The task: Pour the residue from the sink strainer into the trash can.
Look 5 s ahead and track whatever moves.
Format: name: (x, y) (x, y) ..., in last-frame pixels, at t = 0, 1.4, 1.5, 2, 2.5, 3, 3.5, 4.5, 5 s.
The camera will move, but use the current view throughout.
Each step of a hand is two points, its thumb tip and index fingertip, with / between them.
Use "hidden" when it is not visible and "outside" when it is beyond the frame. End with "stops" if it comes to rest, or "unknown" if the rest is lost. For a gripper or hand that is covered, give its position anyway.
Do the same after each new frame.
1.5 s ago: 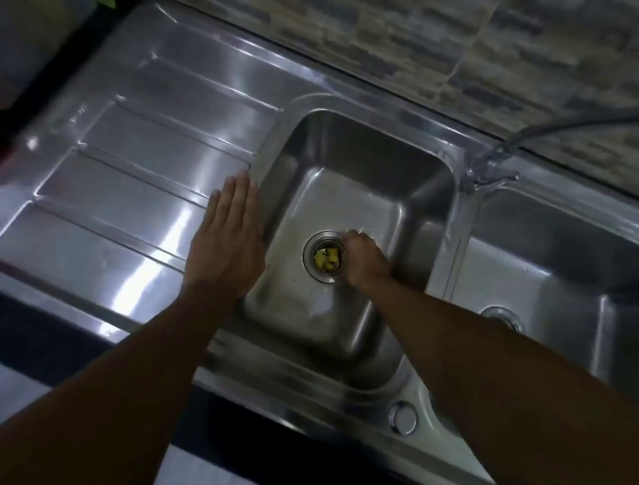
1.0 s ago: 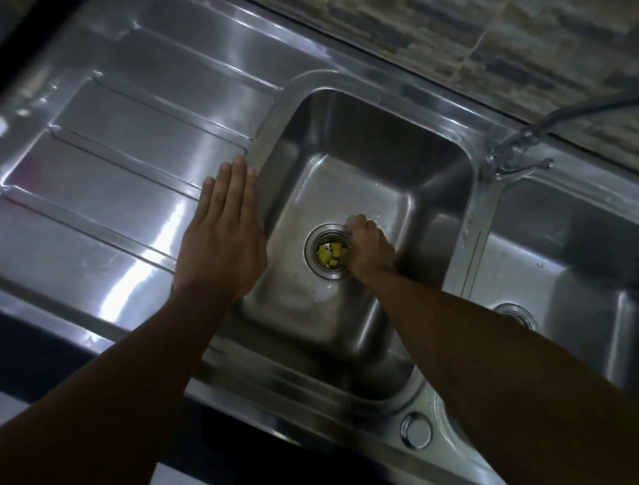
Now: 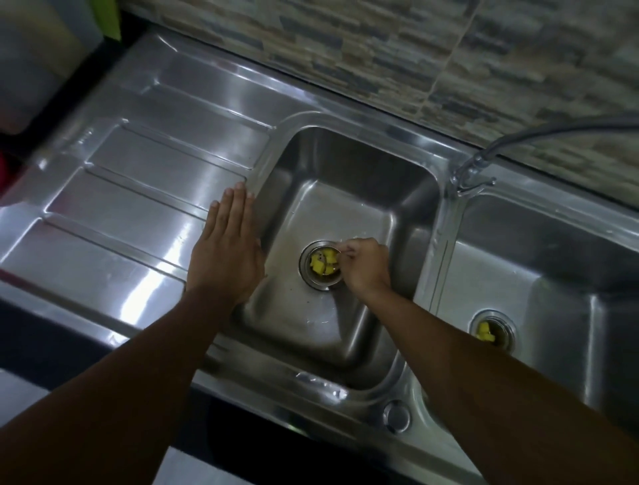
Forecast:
round metal sink strainer basket: (324, 263) (445, 357) (444, 362) stops
round metal sink strainer basket: (491, 333) (491, 333) (491, 333) (491, 333) (491, 333) (489, 335) (489, 335) (522, 396) (513, 391)
right hand: (344, 253)/(336, 248) (468, 360)/(462, 352) (467, 367)/(463, 359) (465, 363)/(458, 355) (510, 368)/(509, 343) (516, 335)/(515, 322) (517, 337)/(514, 319) (556, 402)/(547, 388) (550, 402)/(538, 391)

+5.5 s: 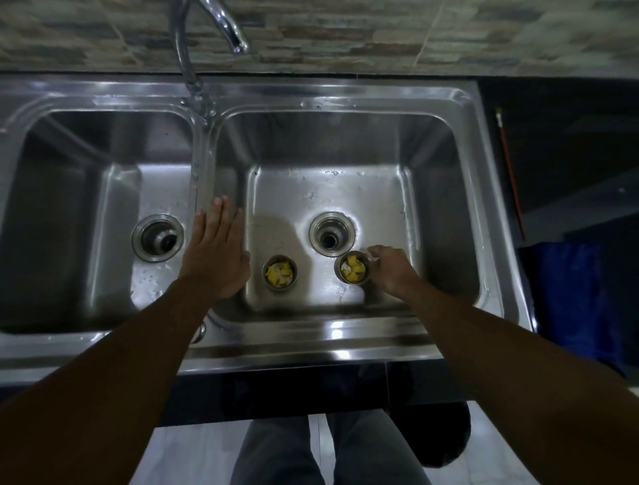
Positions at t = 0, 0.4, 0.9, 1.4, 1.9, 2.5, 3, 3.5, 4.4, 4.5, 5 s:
round metal sink strainer basket: (352, 268) (352, 268) (352, 268) (352, 268) (352, 268) (350, 268) (346, 267) (356, 267) (537, 418) (549, 438) (489, 443)
thin red paintbrush: (511, 174) (511, 174) (511, 174) (506, 167) (432, 195) (401, 230) (425, 245) (433, 289) outside outside outside
left hand: (246, 250)/(234, 206) (306, 257)/(304, 220) (358, 269)/(354, 238) (352, 283)/(341, 252) (352, 288)/(349, 246) (360, 290)/(349, 247) (355, 292)/(344, 247) (369, 298)/(356, 245) (535, 472)/(561, 402) outside/(573, 426) (484, 473)/(504, 432)
right hand: (367, 270)/(367, 262) (394, 250)/(392, 225) (492, 203)/(496, 181) (508, 179)/(505, 173) (439, 198)/(427, 190) (412, 225)/(395, 225) (418, 230)/(410, 239) (426, 276)/(419, 255) outside outside outside

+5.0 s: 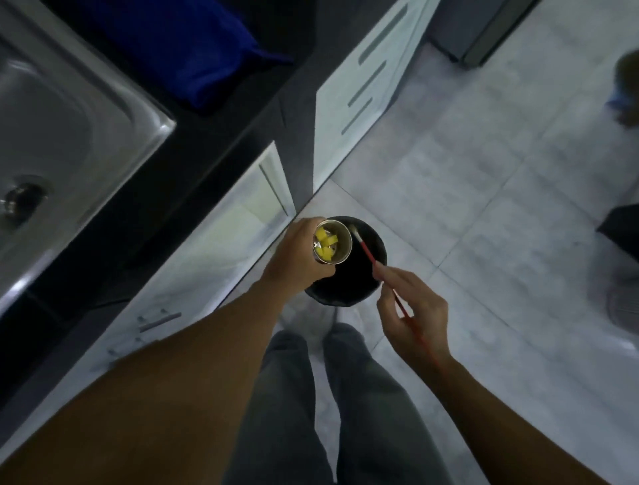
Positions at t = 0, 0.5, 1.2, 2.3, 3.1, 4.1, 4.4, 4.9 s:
round metal sink strainer basket: (332, 242) (344, 248) (349, 249) (340, 252) (338, 252) stops
thin red paintbrush: (389, 288) (381, 285) (386, 278) (380, 277) (378, 280) (370, 278) (382, 283) (382, 281)
left hand: (335, 270)/(326, 222) (343, 268)/(340, 230) (348, 267)/(346, 231) (338, 269)/(337, 236) stops
right hand: (386, 284)/(380, 267) (366, 273)/(358, 263) (367, 260)/(359, 256) (365, 265)/(361, 264) (361, 267)/(355, 260) (354, 265)/(349, 261) (366, 268)/(362, 265) (367, 268)/(362, 261)

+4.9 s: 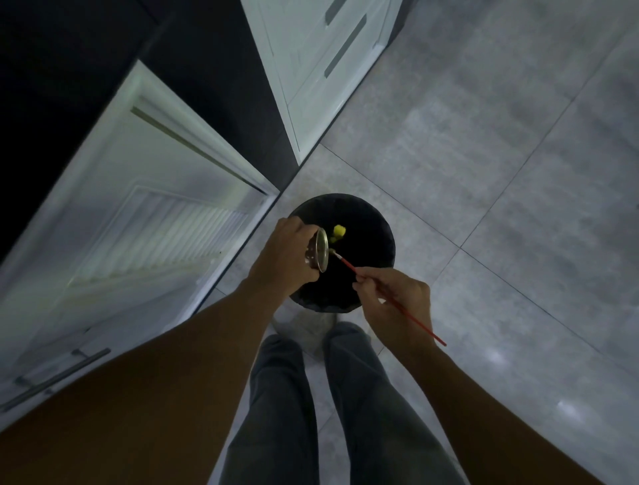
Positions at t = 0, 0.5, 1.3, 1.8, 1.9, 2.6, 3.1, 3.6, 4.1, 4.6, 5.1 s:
round metal sink strainer basket: (318, 250) (321, 250) (320, 253) (316, 255) (309, 253) hidden outside outside outside stops
thin red paintbrush: (387, 297) (385, 289) (399, 303) (410, 316) (412, 297) hidden outside outside outside outside outside
left hand: (319, 274)/(315, 227) (321, 272)/(320, 225) (320, 278)/(313, 229) (321, 287)/(307, 216) (320, 288)/(301, 213) unknown
right hand: (364, 277)/(356, 267) (359, 271)/(348, 266) (367, 277)/(359, 270) (374, 284)/(362, 273) (389, 274)/(376, 257) unknown

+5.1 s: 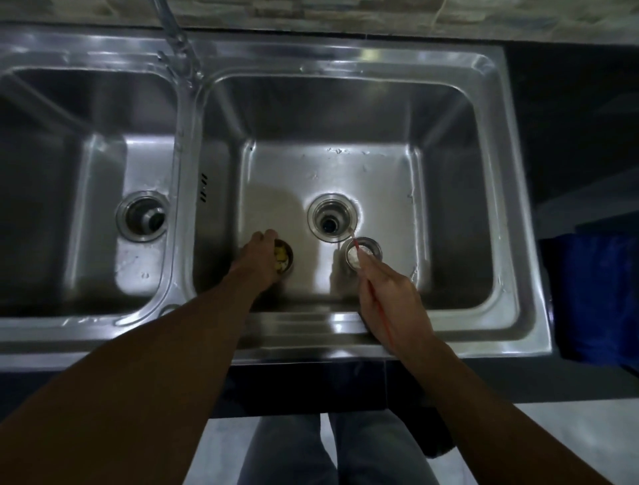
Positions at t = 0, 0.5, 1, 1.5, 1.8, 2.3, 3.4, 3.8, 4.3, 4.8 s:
round metal sink strainer basket: (279, 257) (281, 253) (363, 266) (593, 430) (589, 484) (513, 461) (468, 439) (465, 438) (458, 434) (458, 433)
thin red paintbrush: (371, 287) (373, 286) (448, 354) outside outside outside outside outside outside outside
left hand: (281, 284)/(274, 236) (288, 277)/(275, 230) (365, 300)/(371, 241) (583, 467)/(598, 399) outside/(593, 456) (498, 477)/(520, 440) (458, 450)/(476, 423) (454, 449)/(472, 422) (446, 444)/(465, 420) (447, 443)/(466, 417)
right hand: (362, 272)/(355, 246) (367, 273)/(360, 247) (443, 337)/(446, 298) outside outside outside outside (482, 479)/(486, 473) (474, 475)/(473, 466) (479, 480)/(478, 471)

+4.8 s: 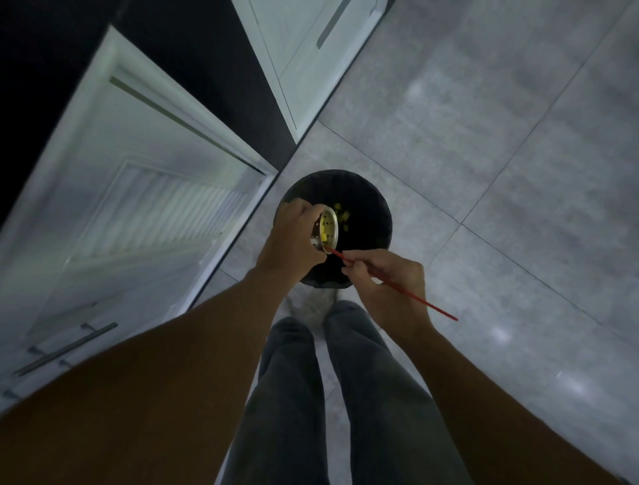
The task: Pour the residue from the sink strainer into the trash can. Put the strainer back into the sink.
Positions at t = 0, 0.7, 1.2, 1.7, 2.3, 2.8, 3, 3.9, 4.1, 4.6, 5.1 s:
round metal sink strainer basket: (326, 230) (323, 231) (322, 232) (320, 230) (320, 229) (320, 233) (315, 234) (158, 175) hidden hidden outside
thin red paintbrush: (391, 283) (380, 273) (382, 280) (385, 285) (376, 278) (381, 280) (387, 276) (342, 269) hidden hidden outside
left hand: (326, 252)/(322, 205) (325, 251)/(320, 203) (324, 255)/(320, 206) (321, 253)/(318, 203) (319, 253)/(318, 204) (320, 257)/(316, 208) (315, 257)/(312, 210) (224, 241)/(110, 90) unknown
right hand: (355, 258)/(346, 252) (351, 248)/(340, 242) (344, 254)/(336, 247) (348, 255)/(339, 250) (343, 254)/(333, 249) (344, 259)/(335, 254) (358, 256)/(349, 249) (315, 256)/(307, 200) unknown

